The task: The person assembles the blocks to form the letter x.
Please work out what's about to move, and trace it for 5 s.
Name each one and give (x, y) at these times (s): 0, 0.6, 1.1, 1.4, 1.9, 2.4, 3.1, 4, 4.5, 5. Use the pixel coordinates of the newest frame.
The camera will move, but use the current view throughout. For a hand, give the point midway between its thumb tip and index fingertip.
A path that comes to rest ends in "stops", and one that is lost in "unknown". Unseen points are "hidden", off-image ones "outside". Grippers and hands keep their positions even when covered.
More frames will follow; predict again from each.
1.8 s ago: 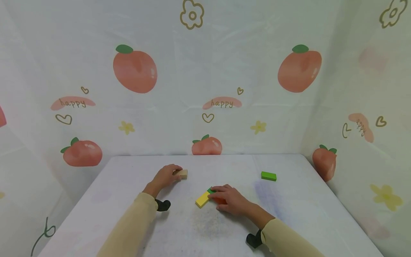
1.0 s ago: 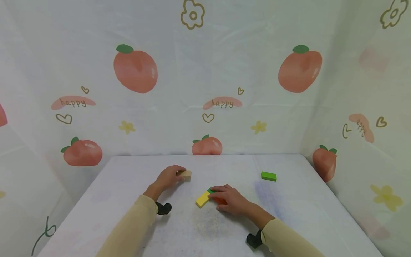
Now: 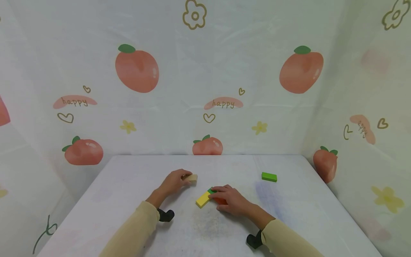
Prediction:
plain wooden block: (191, 178) (195, 181) (198, 182) (199, 184) (201, 185) (202, 186) (203, 187) (205, 187) (205, 186) (205, 182)
left hand: (189, 180) (193, 182) (196, 183) (197, 185) (200, 186) (200, 188) (201, 189) (204, 189) (205, 189) (206, 194)

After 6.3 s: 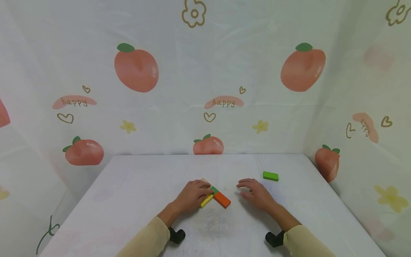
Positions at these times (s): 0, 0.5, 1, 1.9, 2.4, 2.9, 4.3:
lime green rectangular block: (271, 176) (271, 176) (271, 176) (269, 175) (266, 174) (262, 171) (255, 168)
right hand: (237, 191) (249, 182) (259, 177) (267, 177) (265, 178) (261, 174) (252, 170)

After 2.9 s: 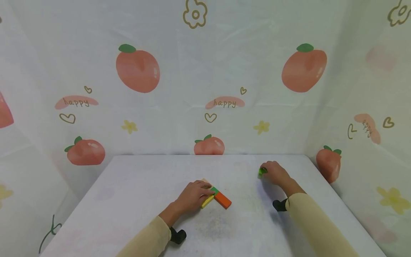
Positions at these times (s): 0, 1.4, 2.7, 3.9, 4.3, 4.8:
lime green rectangular block: (263, 171) (256, 169) (249, 174) (243, 177) (241, 178) (238, 180)
right hand: (262, 174) (253, 171) (246, 176) (240, 179) (238, 180) (235, 182)

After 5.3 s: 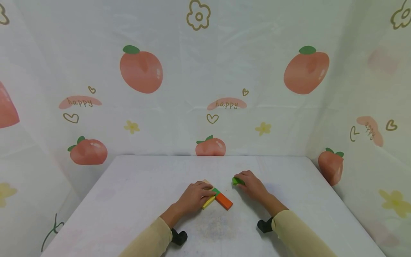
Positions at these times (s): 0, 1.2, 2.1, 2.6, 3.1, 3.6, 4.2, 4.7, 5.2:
lime green rectangular block: (238, 181) (233, 184) (230, 185) (229, 185) (227, 186) stops
right hand: (234, 184) (229, 187) (226, 189) (225, 190) (223, 190) stops

